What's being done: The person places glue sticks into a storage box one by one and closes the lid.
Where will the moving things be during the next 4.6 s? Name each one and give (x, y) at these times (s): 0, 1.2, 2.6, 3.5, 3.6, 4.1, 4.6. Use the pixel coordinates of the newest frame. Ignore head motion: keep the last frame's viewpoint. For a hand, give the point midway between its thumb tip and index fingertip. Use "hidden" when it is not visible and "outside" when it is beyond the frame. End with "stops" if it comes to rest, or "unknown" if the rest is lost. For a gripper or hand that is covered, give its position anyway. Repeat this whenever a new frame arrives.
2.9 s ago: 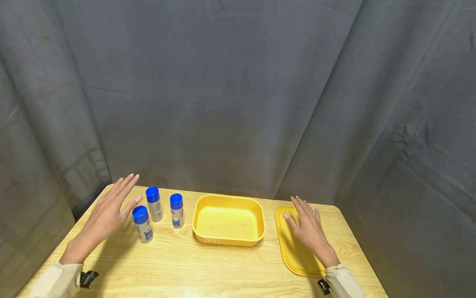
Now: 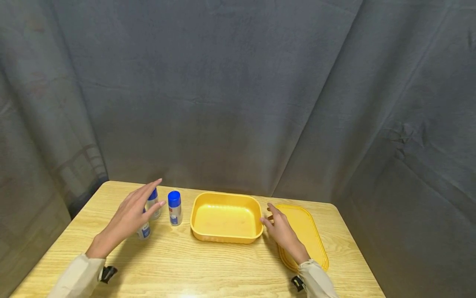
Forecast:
left hand: (162, 193) (172, 195) (179, 193) (176, 201) (176, 202) (177, 203) (180, 200)

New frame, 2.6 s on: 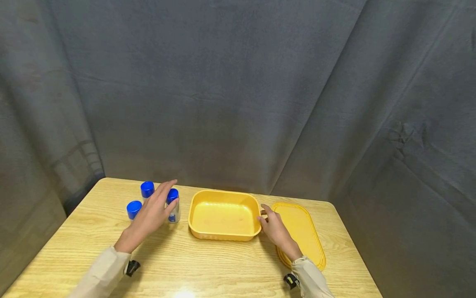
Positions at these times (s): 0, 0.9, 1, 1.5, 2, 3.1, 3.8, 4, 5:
glue stick with blue cap: (173, 206) (174, 206) (174, 206) (174, 206) (177, 205) (196, 200) (206, 203) (210, 205) (223, 216)
left hand: (177, 191) (174, 199) (174, 200) (175, 202) (177, 198) (201, 198) (213, 202) (217, 205) (231, 217)

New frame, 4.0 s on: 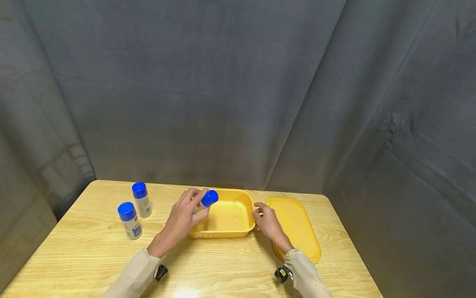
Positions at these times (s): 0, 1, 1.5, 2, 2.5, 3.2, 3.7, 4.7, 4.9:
glue stick with blue cap: (203, 204) (217, 214) (220, 217) (220, 219) (220, 224) (220, 227) (221, 227) (216, 228) (216, 228)
left hand: (210, 203) (225, 214) (229, 217) (229, 220) (229, 227) (227, 232) (228, 230) (222, 203) (220, 202)

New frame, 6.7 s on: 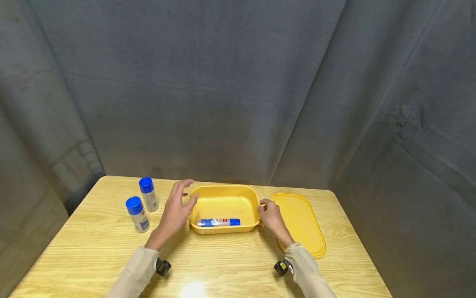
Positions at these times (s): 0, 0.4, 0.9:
left hand: (196, 190) (186, 185) (173, 183)

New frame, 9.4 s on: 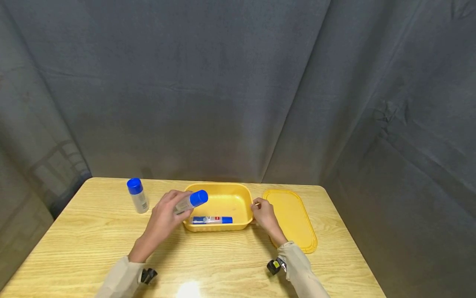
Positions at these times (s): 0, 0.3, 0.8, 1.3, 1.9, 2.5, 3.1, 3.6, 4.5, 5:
glue stick with blue cap: hidden (194, 202) (201, 203) (205, 203) (210, 203) (212, 204) (214, 208) (215, 208) (214, 212) (213, 212)

